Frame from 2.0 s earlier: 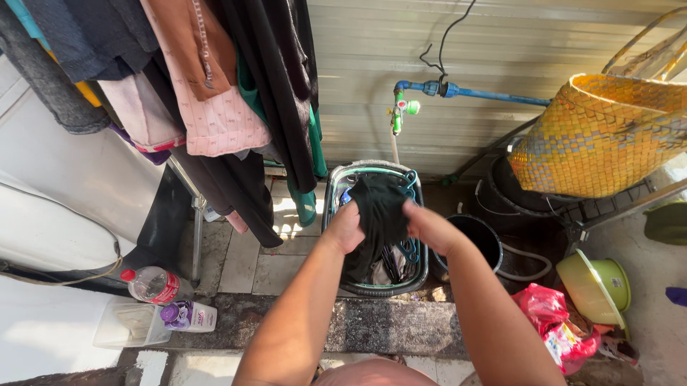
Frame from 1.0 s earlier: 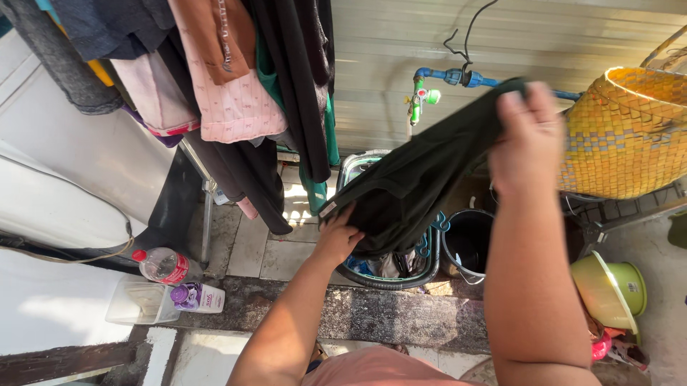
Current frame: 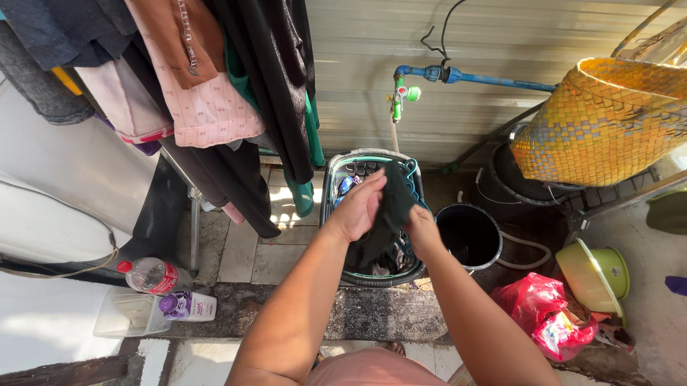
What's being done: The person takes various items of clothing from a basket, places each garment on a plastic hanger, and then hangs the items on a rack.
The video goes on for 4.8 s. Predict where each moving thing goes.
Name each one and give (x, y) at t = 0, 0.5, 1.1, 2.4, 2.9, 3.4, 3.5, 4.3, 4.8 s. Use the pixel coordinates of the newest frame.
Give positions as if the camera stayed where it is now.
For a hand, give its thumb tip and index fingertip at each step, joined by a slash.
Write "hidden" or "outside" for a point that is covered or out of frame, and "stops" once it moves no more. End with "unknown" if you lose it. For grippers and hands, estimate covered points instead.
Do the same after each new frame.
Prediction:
dark green T-shirt: (389, 214) (366, 220) (351, 229) (365, 214) (377, 210) (343, 182) (342, 178) (426, 163) (386, 224)
blue plastic hanger: (414, 182) (414, 182) (407, 194) (427, 126) (408, 158) (437, 203) (436, 210) (476, 135) (420, 134)
left hand: (381, 179)/(396, 172) (347, 177)/(359, 170) (349, 200)/(355, 201) (360, 190)/(363, 186) (383, 179)/(383, 178) (350, 156)/(348, 159) (352, 154)/(348, 158) (396, 236)/(393, 230) (390, 204)/(389, 199)
right hand: (409, 202)/(395, 204) (445, 171)/(445, 167) (419, 197)/(418, 205) (457, 169)/(461, 154) (422, 200)/(420, 187) (449, 216)/(451, 225) (446, 221)/(453, 232) (470, 127)/(476, 124) (401, 158)/(410, 159)

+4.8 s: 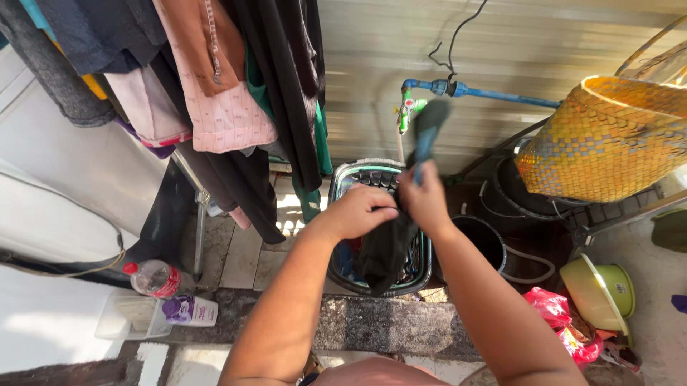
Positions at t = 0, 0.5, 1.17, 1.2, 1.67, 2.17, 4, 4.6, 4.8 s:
dark green T-shirt: (389, 236) (412, 211) (430, 214) (434, 215) (430, 208) (415, 209) (312, 103) stops
blue plastic hanger: (424, 150) (454, 113) (478, 136) (475, 138) (464, 121) (436, 105) hidden hidden hidden
left hand: (393, 216)/(392, 211) (379, 110)/(376, 107) (346, 121)/(342, 116) (343, 116)/(339, 112) (403, 132)/(399, 117) (387, 110)/(375, 106) (359, 169)/(358, 168) (355, 245)/(358, 252) (351, 251)/(354, 249)
right hand: (405, 172)/(414, 173) (471, 121)/(470, 120) (514, 132)/(512, 130) (509, 139)/(507, 134) (483, 125)/(481, 126) (510, 141)/(508, 130) (374, 58)/(378, 63) (401, 254)/(401, 257) (396, 257)/(399, 256)

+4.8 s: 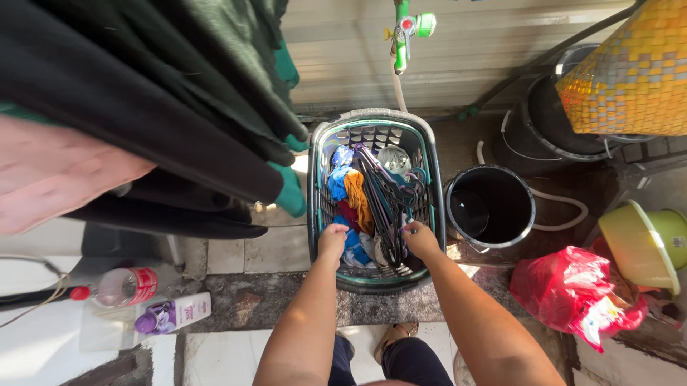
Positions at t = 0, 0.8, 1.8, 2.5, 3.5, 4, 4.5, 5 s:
blue plastic hanger: hidden hidden (431, 170) (686, 81) (417, 141) (444, 115) (466, 109) (517, 112)
white shirt with blue sleeves: (356, 249) (349, 246) (386, 225) (432, 245) (388, 289) (387, 269) (386, 249) (386, 261)
bunch of dark hangers: (384, 202) (380, 210) (408, 220) stops
left hand: (346, 230)/(350, 226) (359, 238)/(352, 237) (388, 200)/(387, 195) (310, 176)/(299, 172) (399, 207)/(393, 214) (358, 209)/(316, 182) (320, 194)/(313, 189) (344, 192)/(339, 171)
right hand: (403, 231)/(406, 228) (399, 228)/(403, 222) (422, 221)/(426, 217) (575, 156)/(619, 161) (401, 239)/(411, 225) (441, 215)/(464, 217) (445, 203)/(475, 213) (496, 199)/(506, 206)

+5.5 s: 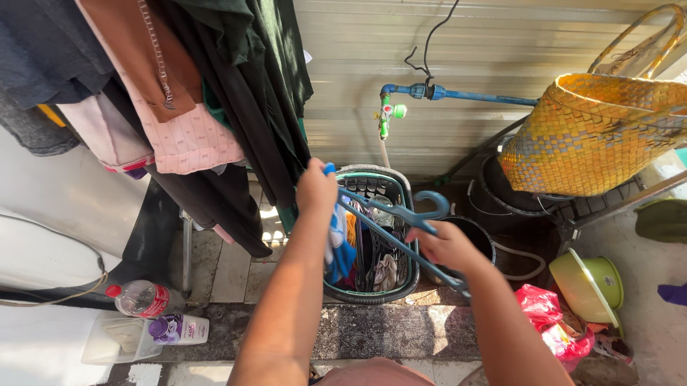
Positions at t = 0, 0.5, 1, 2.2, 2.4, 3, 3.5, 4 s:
blue plastic hanger: (403, 223) (412, 172) (423, 168) (422, 148) (432, 152) (423, 148) (394, 151) (372, 132)
white shirt with blue sleeves: (339, 236) (371, 168) (403, 206) (403, 221) (401, 215) (412, 228) (394, 226) (373, 215)
left hand: (331, 171)/(322, 169) (339, 207)/(328, 188) (354, 227)/(346, 223) (350, 153)/(347, 148) (307, 143)/(303, 147) (326, 170)/(324, 164) (363, 161)/(351, 162) (344, 148)/(328, 152)
right hand: (418, 235)/(411, 241) (420, 184)/(410, 208) (423, 151)/(428, 150) (437, 152)/(437, 155) (448, 161)/(445, 160) (442, 151)/(443, 148) (459, 148)/(452, 136) (484, 146)/(482, 141)

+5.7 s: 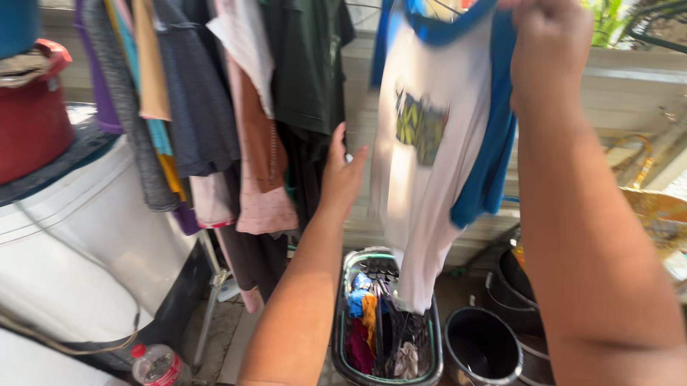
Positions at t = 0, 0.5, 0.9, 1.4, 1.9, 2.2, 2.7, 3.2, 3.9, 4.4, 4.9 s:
white shirt with blue sleeves: (435, 134) (369, 106) (342, 190) stops
bunch of dark hangers: (389, 327) (389, 327) (389, 327) (389, 327) (389, 327) (384, 314) (372, 315) (372, 315) (368, 334) stops
purple plastic hanger: hidden hidden hidden hidden hidden (384, 305) (378, 319) (389, 316) (436, 323) (442, 316) (441, 271)
left hand: (365, 148)/(342, 125) (357, 133)/(351, 113) (367, 192)/(370, 179) (371, 314)/(372, 319) (363, 337)/(365, 343) (359, 333)/(361, 337) (358, 324)/(360, 328) (357, 324)/(360, 328) (397, 352)/(387, 354) (396, 329)/(392, 332) (402, 290)/(394, 289)
right hand: (521, 9)/(505, 15) outside unknown

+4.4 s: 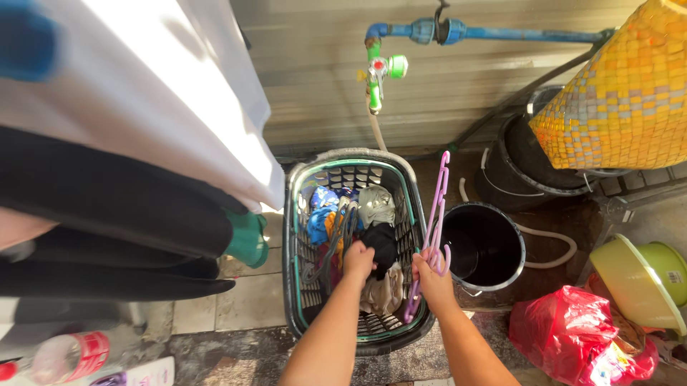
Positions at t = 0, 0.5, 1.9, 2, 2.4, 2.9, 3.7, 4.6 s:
purple plastic hanger: (434, 234) (437, 189) outside outside outside (460, 191) (540, 305) (492, 177)
black garment: (379, 247) (383, 290) outside outside (436, 285) (394, 341) (345, 310) (477, 265)
left hand: (372, 250)/(367, 255) (371, 235)/(355, 238) (468, 370)/(402, 243) (452, 365)/(379, 243) (405, 291)/(398, 282) (343, 218)/(391, 214) (376, 166)/(343, 168) (404, 362)/(390, 343)
right hand: (417, 255)/(422, 259) (412, 258)/(431, 254) (551, 115)/(651, 107) (554, 96)/(657, 83) (568, 83)/(652, 71) (427, 268)/(439, 251) (561, 335)/(560, 362) (500, 143)/(503, 116)

